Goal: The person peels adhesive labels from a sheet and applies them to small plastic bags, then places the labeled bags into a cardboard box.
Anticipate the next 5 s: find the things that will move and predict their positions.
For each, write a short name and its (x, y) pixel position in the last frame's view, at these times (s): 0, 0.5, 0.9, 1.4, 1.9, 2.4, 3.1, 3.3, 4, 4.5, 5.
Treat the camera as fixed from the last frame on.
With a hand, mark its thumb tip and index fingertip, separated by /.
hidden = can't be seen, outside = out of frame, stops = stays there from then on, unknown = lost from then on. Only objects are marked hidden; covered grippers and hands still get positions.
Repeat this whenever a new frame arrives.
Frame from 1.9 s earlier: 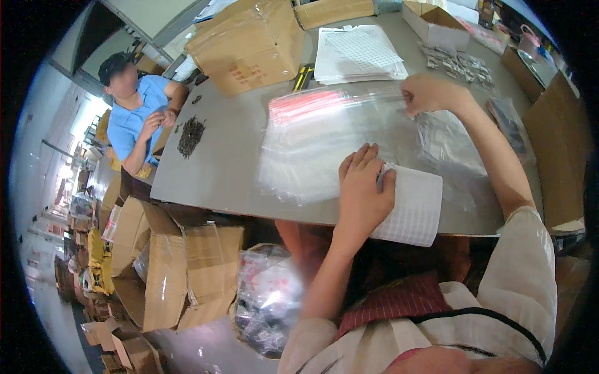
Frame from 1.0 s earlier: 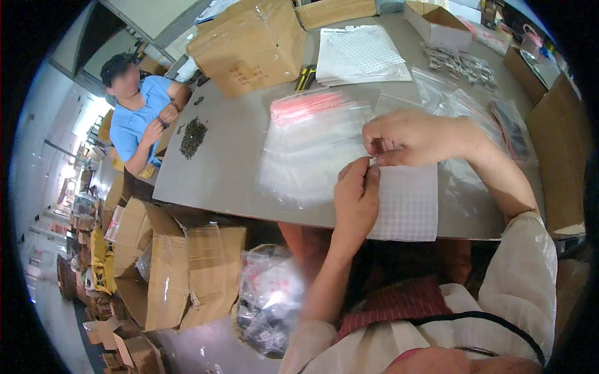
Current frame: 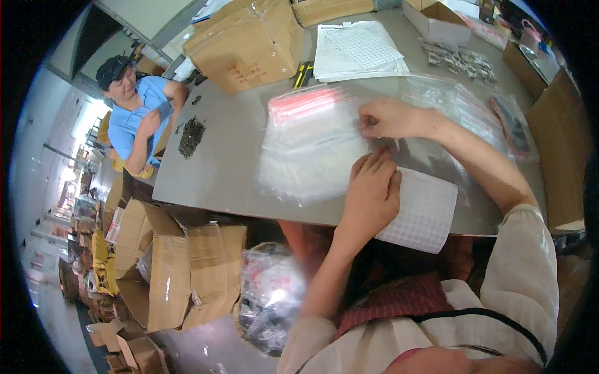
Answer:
white sheet of adhesive labels: (417, 209) (408, 201) (418, 212) (414, 211) (421, 225) stops
bunch of labeled clear bags: (459, 122) (459, 122) (459, 122) (459, 122) (459, 122) (466, 144) (454, 136) (454, 136) (440, 109) (439, 73) (465, 142)
clear zip bag: (332, 142) (398, 146) (426, 144) stops
clear zip bag: hidden hidden (323, 144) (360, 143) (372, 142) (381, 144) (380, 143) (380, 142) (377, 140) (384, 146) (388, 146)
left hand: (393, 175)/(391, 170) (377, 169)/(373, 168) (394, 179)/(392, 174) (392, 180)/(389, 174) (401, 191)/(399, 187) (398, 189)/(394, 189) (395, 184)/(394, 180) (396, 184)/(395, 179) (400, 185)/(398, 179) stops
right hand: (363, 133)/(370, 125) (404, 134)/(409, 119) (361, 135)/(357, 129) (372, 110)/(377, 96) (434, 82)/(425, 75) (502, 180)/(510, 170) (479, 132)/(475, 97) (480, 132)/(475, 109) (449, 92)/(435, 70) (462, 77)/(454, 63) (471, 128)/(463, 105)

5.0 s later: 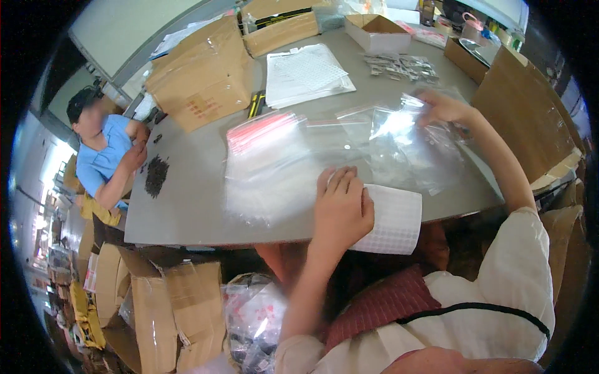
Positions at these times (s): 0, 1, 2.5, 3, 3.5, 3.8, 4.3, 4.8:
white sheet of adhesive labels: (387, 219) (386, 220) (360, 220) (362, 225) (350, 229) (347, 226) (354, 210) (356, 209)
stack of red-striped zip bags: (269, 168) (269, 168) (269, 168) (269, 168) (269, 168) (274, 165) (273, 166) (280, 163)
bunch of labeled clear bags: (416, 140) (380, 141) hidden hidden hidden hidden hidden hidden
left hand: (362, 193)/(358, 184) (362, 194)/(361, 184) (343, 211)/(337, 205) (344, 218)/(336, 202) (328, 212)/(321, 205) (328, 216)/(320, 208) (333, 191)/(327, 186) (333, 186)/(327, 183)
right hand: (420, 126)/(410, 107) (389, 123)/(387, 110) (372, 201)/(369, 190) (367, 209)/(362, 200) (362, 202)/(359, 197) (299, 159)/(282, 140) (319, 177)/(295, 158) (369, 169)/(366, 164)

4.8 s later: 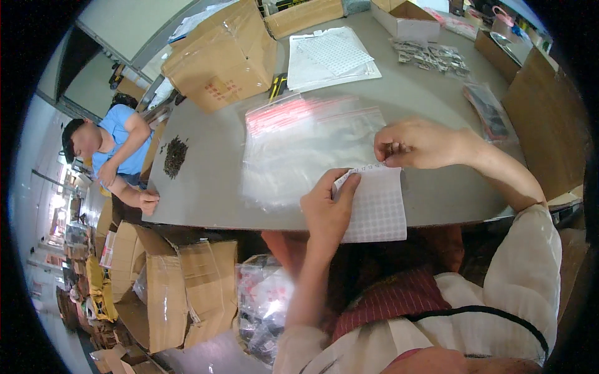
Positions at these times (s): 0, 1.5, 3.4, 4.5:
left hand: (352, 179)/(345, 175) (361, 177)/(355, 170) (361, 177)/(355, 170) (370, 187)/(366, 175)
right hand: (390, 165)/(388, 159) (394, 162)/(391, 154) (396, 160)/(390, 155) (364, 144)/(369, 140)

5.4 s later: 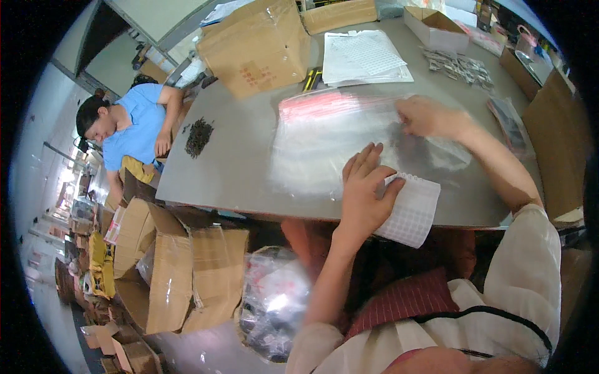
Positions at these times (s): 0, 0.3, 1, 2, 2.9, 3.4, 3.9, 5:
white sheet of adhesive labels: (406, 209) (406, 209) (400, 197) (398, 196) (401, 203) (401, 204) (403, 206) (400, 201)
clear zip bag: (426, 140) (456, 150) (456, 150) (456, 150) hidden hidden hidden hidden
left hand: (398, 182)/(392, 172) (398, 183)/(391, 172) (384, 177)/(378, 167) (376, 172)/(370, 162) (390, 179)/(383, 166) (388, 178)/(380, 168) (389, 179)/(380, 169) (369, 176)/(363, 167)
right hand: (405, 127)/(405, 117) (403, 130)/(398, 118) (420, 118)/(411, 94) (390, 148)/(388, 145) (392, 138)/(396, 131) (380, 137)/(378, 130) (404, 127)/(405, 117) (385, 165)/(382, 156)

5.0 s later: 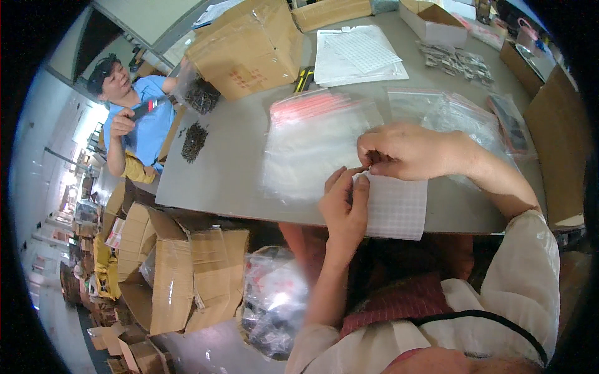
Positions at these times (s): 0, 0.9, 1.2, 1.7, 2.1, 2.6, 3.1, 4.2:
white sheet of adhesive labels: (393, 206) (405, 216) (407, 226) (405, 216) (403, 208) (396, 204) (396, 203) (420, 223)
left hand: (361, 179)/(355, 170) (382, 181)/(383, 168) (397, 191)/(397, 183) (390, 184)/(387, 171) (374, 180)/(371, 176) (360, 175)/(356, 172) (362, 174)/(361, 168) (404, 186)/(402, 180)
right hand: (376, 170)/(373, 160) (394, 123)/(397, 122) (373, 141)/(376, 133) (379, 134)/(378, 125) (395, 132)/(392, 119) (371, 169)/(370, 162) (367, 140)/(369, 132) (373, 138)/(377, 130)

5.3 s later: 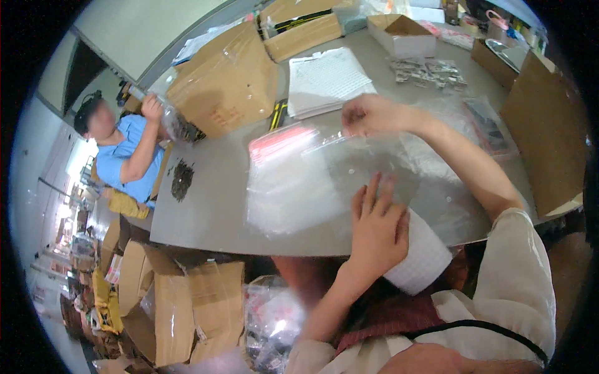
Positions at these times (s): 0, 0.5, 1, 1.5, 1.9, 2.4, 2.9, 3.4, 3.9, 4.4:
bunch of labeled clear bags: (440, 150) (440, 150) (441, 152) (521, 83) hidden hidden hidden hidden hidden hidden
clear zip bag: (354, 178) (351, 174) (349, 174) (352, 172) (349, 172) (346, 173) (342, 176) (347, 175) (359, 147) (376, 186)
right hand: (347, 135)/(351, 128) (422, 105)/(431, 95) (448, 112)/(447, 100) (462, 26)/(430, 20) (399, 141)/(395, 134) (391, 131)/(381, 120) (386, 114)/(379, 102) (348, 146)/(337, 130) (355, 101)/(341, 94) (353, 166)/(346, 162)

